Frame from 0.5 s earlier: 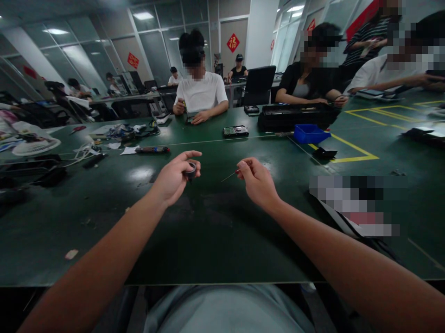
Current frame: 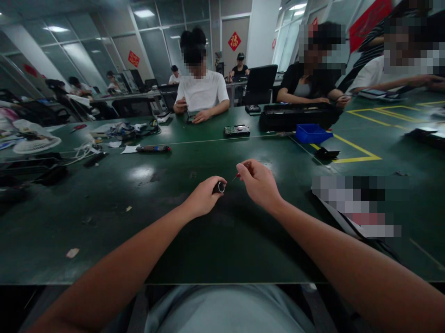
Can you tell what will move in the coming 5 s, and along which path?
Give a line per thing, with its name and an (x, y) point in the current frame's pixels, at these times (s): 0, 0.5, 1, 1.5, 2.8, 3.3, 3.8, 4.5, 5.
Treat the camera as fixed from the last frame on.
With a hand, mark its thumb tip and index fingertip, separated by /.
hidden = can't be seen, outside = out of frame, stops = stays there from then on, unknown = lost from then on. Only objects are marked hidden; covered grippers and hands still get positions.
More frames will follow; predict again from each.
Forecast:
left hand: (221, 194)/(227, 185) (220, 188)/(224, 176) stops
right hand: (238, 164)/(238, 173) (243, 162)/(240, 166) (239, 162)/(240, 169) (236, 168)/(235, 175) (242, 165)/(235, 173) (251, 155)/(246, 166) (246, 158)/(241, 166) (240, 165)/(238, 170) (250, 154)/(248, 163)

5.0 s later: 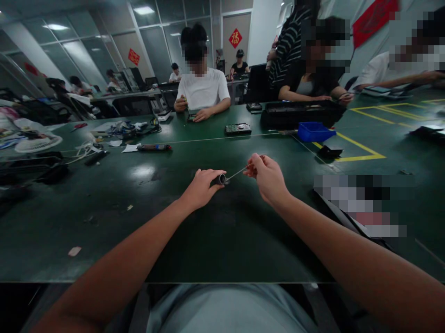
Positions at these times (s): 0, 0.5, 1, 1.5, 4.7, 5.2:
small red-handled screwdriver: (245, 168) (251, 156) (250, 156) (250, 158) (244, 163) (244, 163)
black cylindrical tool with silver rim: (218, 180) (213, 174) (235, 186) (228, 180) hidden hidden
small dark round end cap: (222, 179) (241, 190) hidden hidden hidden hidden
left hand: (223, 185)/(226, 173) (219, 178)/(220, 167) (242, 187)/(244, 184) (236, 183)/(239, 183) unknown
right hand: (252, 152)/(249, 162) (260, 151)/(256, 152) (259, 154)/(254, 153) (258, 153)/(253, 154) (251, 157)/(247, 159) (250, 158)/(246, 160)

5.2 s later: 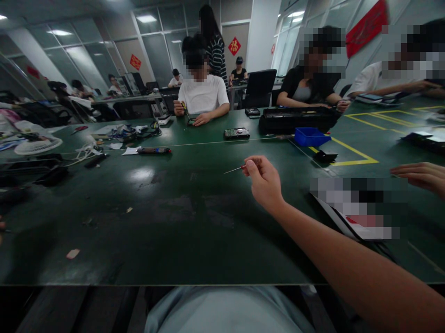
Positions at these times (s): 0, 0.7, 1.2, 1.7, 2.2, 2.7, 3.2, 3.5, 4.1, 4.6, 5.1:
small red-handled screwdriver: (243, 166) (241, 168) (241, 170) (240, 179) (237, 173) (235, 177) (235, 177) (236, 178) (235, 173) (237, 175) (237, 177)
black cylindrical tool with silver rim: hidden (101, 170) (213, 180) (216, 190) (214, 184) stops
small dark round end cap: hidden hidden hidden (221, 189) (218, 182) stops
right hand: (248, 162)/(244, 163) (246, 162)/(242, 165) (245, 162)/(243, 167) (240, 167)/(240, 176) (242, 166)/(239, 168) (234, 171)/(244, 180) (235, 176)/(232, 174) (235, 171)/(231, 176) (239, 168)/(236, 170) (241, 163)/(237, 173) (240, 168)/(237, 169)

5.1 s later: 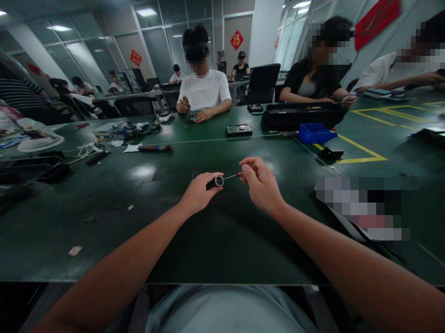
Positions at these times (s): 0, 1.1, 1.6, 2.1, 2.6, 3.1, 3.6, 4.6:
small red-handled screwdriver: (239, 175) (238, 171) (246, 169) (240, 172) (243, 170) stops
black cylindrical tool with silver rim: (215, 182) (213, 180) (214, 181) (216, 184) (207, 173) (223, 188) (224, 188) hidden
small dark round end cap: (219, 180) (217, 178) (219, 181) (222, 183) (226, 194) (230, 193) hidden hidden
left hand: (220, 188)/(224, 175) (219, 185)/(222, 173) (218, 186)/(223, 173) (219, 190)/(224, 177) (212, 169)/(214, 166) (231, 191)/(232, 190) (231, 192)/(230, 191) unknown
right hand: (243, 165)/(239, 166) (243, 163)/(239, 167) (254, 156)/(248, 163) (242, 164)/(241, 169) (247, 161)/(244, 167) stops

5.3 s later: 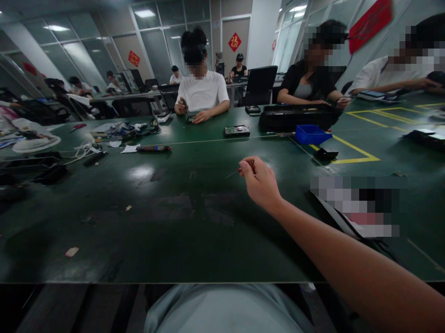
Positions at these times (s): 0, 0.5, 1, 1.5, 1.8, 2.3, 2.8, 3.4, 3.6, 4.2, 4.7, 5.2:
black cylindrical tool with silver rim: hidden hidden (166, 163) (217, 182) (215, 184) (212, 181) (211, 181) (211, 182) (212, 183) (209, 182) (209, 180) (211, 184)
right hand: (242, 163)/(240, 167) (242, 163)/(240, 168) (242, 162)/(240, 167) (243, 163)/(240, 168) (244, 161)/(243, 168) (245, 163)/(242, 165) (242, 163)/(239, 166) (235, 168)/(237, 174) (236, 170)/(234, 173) (236, 167)/(235, 169) (245, 158)/(243, 166) (239, 164)/(236, 168)

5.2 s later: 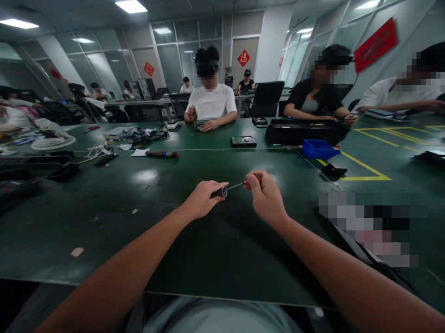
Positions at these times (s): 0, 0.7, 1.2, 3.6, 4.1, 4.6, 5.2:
black cylindrical tool with silver rim: (219, 192) (214, 184) (220, 191) hidden hidden hidden (196, 178)
left hand: (223, 198)/(229, 184) (219, 189)/(221, 179) (226, 195)/(225, 193) unknown

